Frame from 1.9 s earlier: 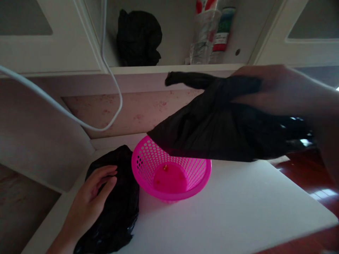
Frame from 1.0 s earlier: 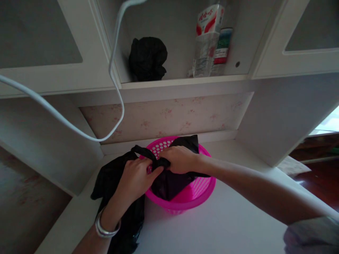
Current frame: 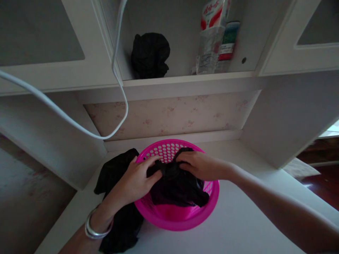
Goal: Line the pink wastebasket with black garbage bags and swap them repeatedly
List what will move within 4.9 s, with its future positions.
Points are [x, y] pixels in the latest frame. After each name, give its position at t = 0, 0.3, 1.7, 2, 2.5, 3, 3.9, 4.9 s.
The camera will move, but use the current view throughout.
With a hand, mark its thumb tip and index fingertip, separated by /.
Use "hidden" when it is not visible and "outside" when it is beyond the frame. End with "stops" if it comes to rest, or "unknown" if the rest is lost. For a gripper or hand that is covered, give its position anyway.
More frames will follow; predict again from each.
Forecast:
black garbage bag with trash inside: [176, 183] [177, 188] [162, 175] [158, 171] [182, 197] [179, 198] [175, 189] [175, 179]
pink plastic wastebasket: [177, 188] [177, 188] [179, 194] [179, 194] [179, 194] [170, 181] [172, 186] [175, 182]
left hand: [159, 170]/[162, 160] [167, 184]/[165, 182] [123, 179]/[114, 176] [166, 217]/[172, 204] [107, 237]/[135, 220] [123, 221]/[134, 212] [135, 158]/[136, 155] [144, 152]/[142, 151]
right hand: [180, 165]/[178, 168] [180, 175]/[170, 174] [202, 186]/[185, 182] [177, 180]/[174, 181] [225, 213]/[209, 196] [214, 196]/[214, 196] [193, 149]/[192, 145] [194, 140]/[192, 138]

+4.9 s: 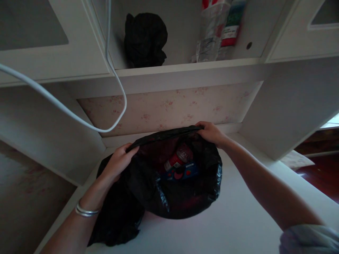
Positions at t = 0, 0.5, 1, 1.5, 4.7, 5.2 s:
black garbage bag with trash inside: [175, 174] [174, 177] [175, 181] [176, 185] [173, 185] [172, 186]
pink plastic wastebasket: [175, 176] [173, 178] [174, 181] [174, 183] [172, 181] [172, 184]
right hand: [193, 134]/[191, 132] [185, 146]/[186, 150] unknown

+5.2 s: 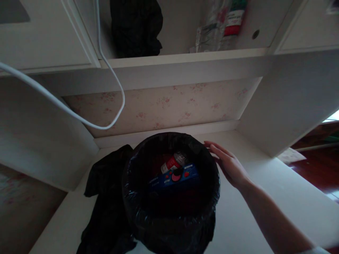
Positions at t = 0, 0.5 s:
right hand: [210, 145]/[204, 145] [207, 143]/[205, 152]

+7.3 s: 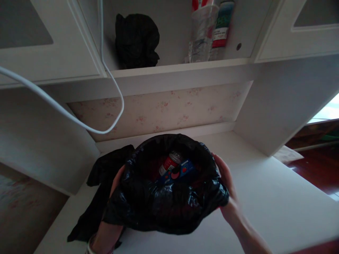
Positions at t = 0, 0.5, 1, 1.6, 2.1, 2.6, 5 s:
black garbage bag with trash inside: [171, 185] [170, 188] [171, 186] [165, 166] [173, 199] [169, 188] [166, 204]
left hand: [125, 185]/[123, 168] [123, 184]/[126, 169] [120, 180]/[126, 170] [132, 151]/[130, 143] [170, 218]/[178, 221] [155, 244]/[147, 210] [127, 211]/[126, 207]
right hand: [212, 180]/[214, 156] [217, 193]/[202, 169] [224, 202]/[206, 174] [196, 131]/[195, 123] [170, 194]/[157, 183] [165, 173]/[161, 172] [171, 183]/[166, 173]

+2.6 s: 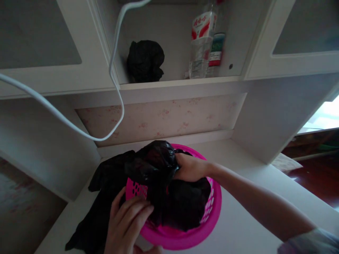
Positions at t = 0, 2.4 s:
black garbage bag with trash inside: [172, 189] [168, 207]
left hand: [159, 241]/[152, 209] [128, 216]/[127, 212]
right hand: [168, 175]/[164, 174] [174, 183]/[170, 174]

